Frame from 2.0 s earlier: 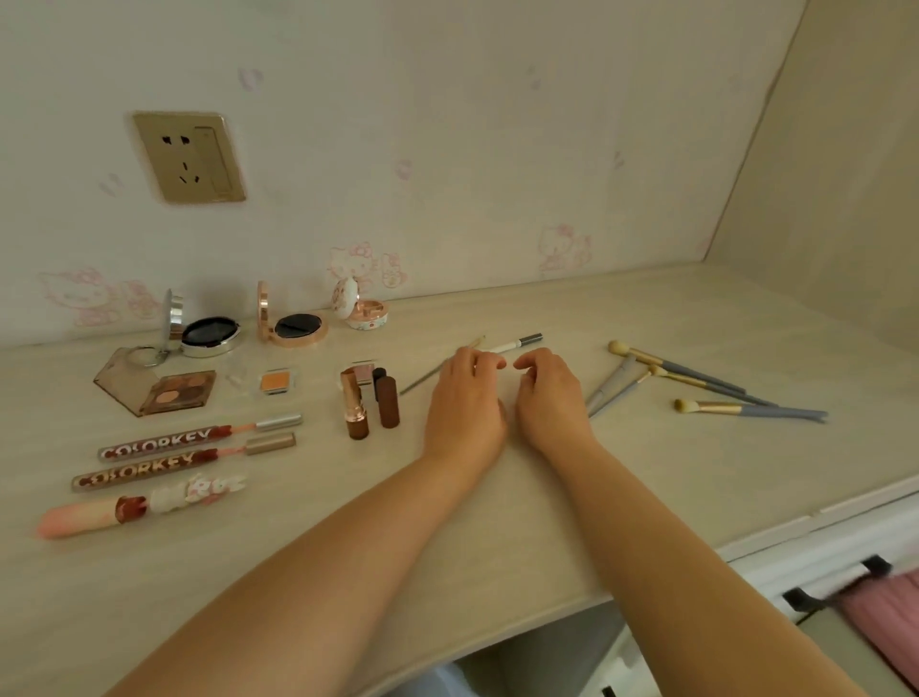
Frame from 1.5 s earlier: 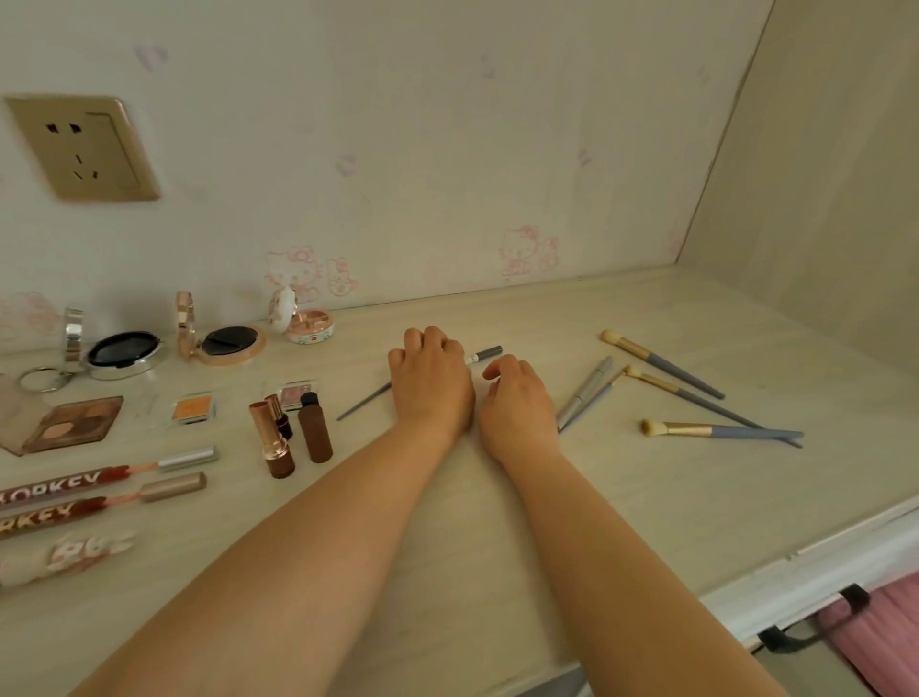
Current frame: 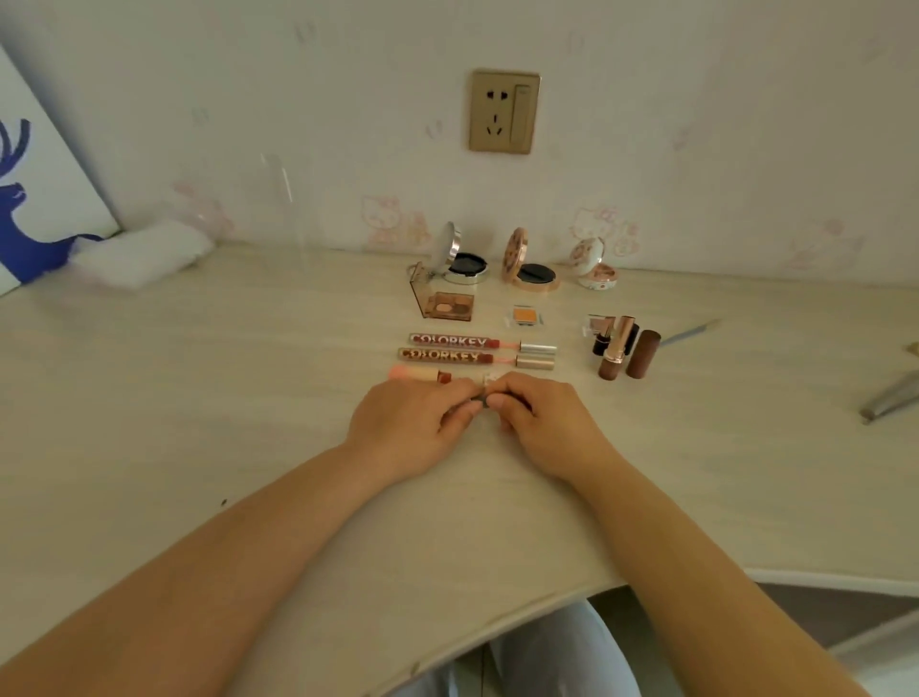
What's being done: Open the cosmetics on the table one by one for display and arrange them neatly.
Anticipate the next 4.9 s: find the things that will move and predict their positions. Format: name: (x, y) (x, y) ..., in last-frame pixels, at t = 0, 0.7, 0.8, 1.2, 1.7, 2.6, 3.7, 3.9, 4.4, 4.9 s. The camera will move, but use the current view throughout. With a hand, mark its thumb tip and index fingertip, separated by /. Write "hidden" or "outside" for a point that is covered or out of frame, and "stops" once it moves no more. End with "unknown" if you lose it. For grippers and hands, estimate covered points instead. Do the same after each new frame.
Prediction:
white liquid eyeliner pen: (471, 400) (461, 404) (461, 406) (462, 402) (453, 397) (452, 411) (464, 414) stops
dark gray eyeliner cap: (485, 398) (491, 403) (491, 404) (495, 395) (536, 372) (526, 393) stops
gray eyebrow pencil: (893, 394) (893, 394) (893, 394) (893, 394) (893, 394) (893, 394) (893, 394) (893, 394) (915, 389) (891, 368)
left hand: (479, 399)/(481, 394) (479, 400)/(476, 405) (479, 400)/(479, 402) (486, 400)/(479, 395) (448, 400)/(457, 380) (452, 405)/(466, 387) (681, 429)/(690, 417) (825, 455)/(833, 445) (882, 384)/(852, 377) (837, 364)/(831, 370)
right hand: (490, 390)/(481, 400) (490, 395)/(480, 401) (491, 395)/(481, 401) (488, 394)/(482, 393) (534, 368)/(521, 363) (514, 394)/(508, 391) (730, 389)/(721, 388) (888, 411)/(874, 409) outside outside

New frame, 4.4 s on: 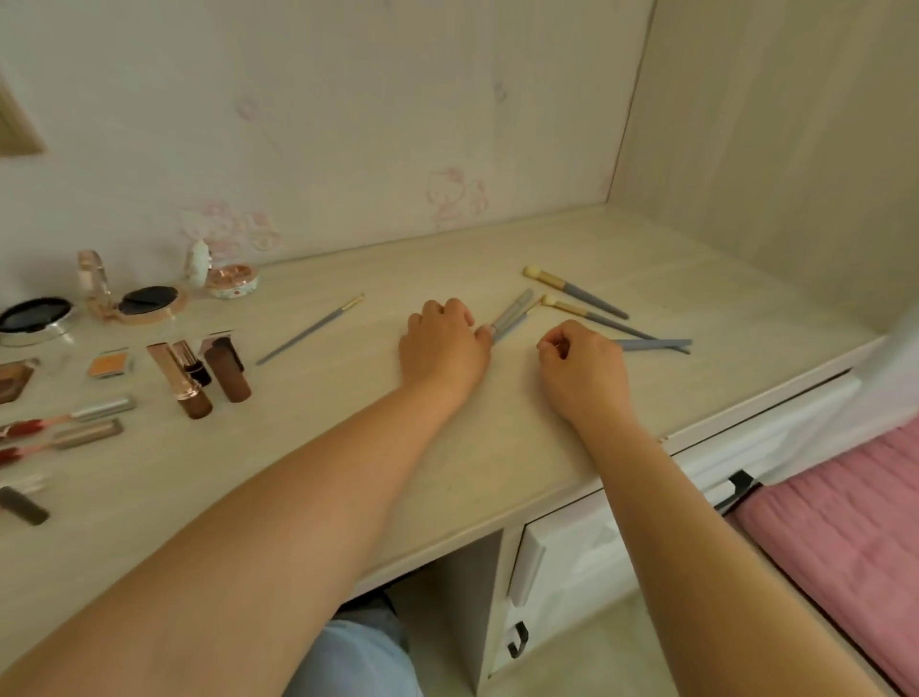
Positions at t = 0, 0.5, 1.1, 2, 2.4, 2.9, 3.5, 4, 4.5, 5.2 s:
gray eyebrow pencil: (505, 315) (464, 308) (13, 474) outside outside outside outside outside outside outside
light gray eyebrow pencil cap: (526, 297) (504, 275) (15, 447) outside outside (23, 505) (26, 519) (24, 528) (22, 537) (22, 537)
left hand: (482, 319)/(468, 318) (426, 317)/(424, 324) outside outside outside outside outside outside (332, 442)/(338, 403) (416, 324)/(390, 316)
right hand: (546, 340)/(540, 347) (532, 336)/(524, 342) (63, 387)/(19, 434) outside outside (39, 490)/(39, 506) (25, 513)/(55, 507) outside/(36, 472) (403, 390)/(395, 393) (582, 332)/(586, 319)

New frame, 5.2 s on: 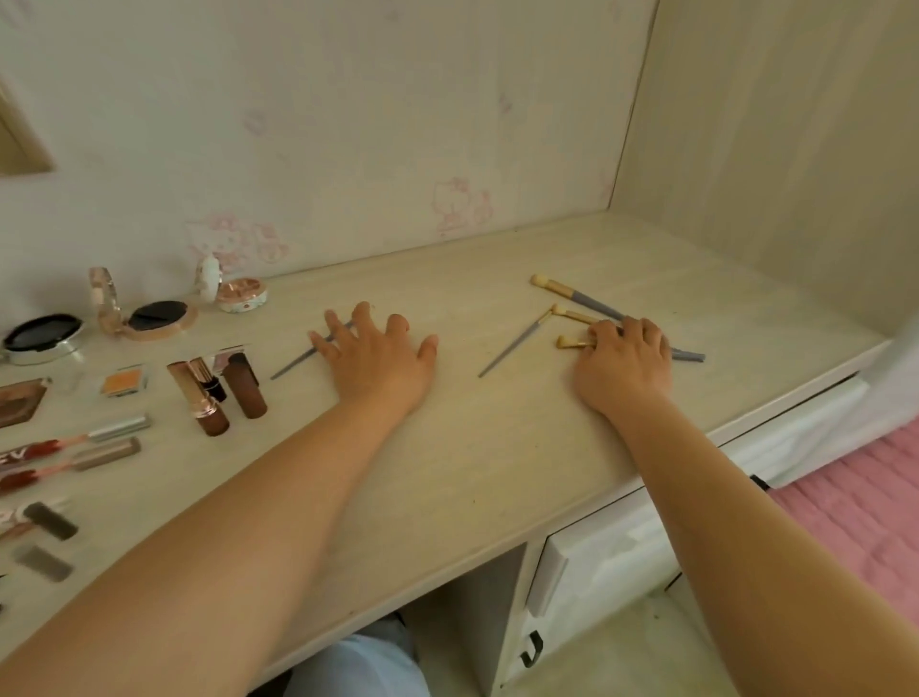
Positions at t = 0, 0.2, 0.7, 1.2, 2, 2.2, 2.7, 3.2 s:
thin blue-gray makeup brush: (316, 348) (352, 334) (468, 322) (464, 321) (277, 402) (275, 409) (280, 393) (289, 387)
thin blue-gray makeup brush: (515, 343) (515, 343) (519, 338) (507, 341) (340, 414) (337, 437) (333, 383) (341, 391)
bunch of three blue-and-gold makeup brushes: (612, 320) (610, 322) (605, 319) (586, 311) (336, 377) (323, 412) (318, 379) (328, 383)
left hand: (428, 336)/(401, 327) (405, 333)/(389, 331) (516, 342)/(498, 319) (522, 367)/(524, 335) (395, 452)/(386, 386) (375, 490)/(388, 416) (392, 438)/(388, 377) (376, 428)/(373, 374)
right hand: (594, 341)/(596, 327) (589, 337)/(588, 322) (570, 319)/(575, 303) (555, 318)/(558, 292) (401, 366)/(411, 333) (434, 388)/(458, 377) (391, 362)/(425, 361) (417, 349)/(440, 359)

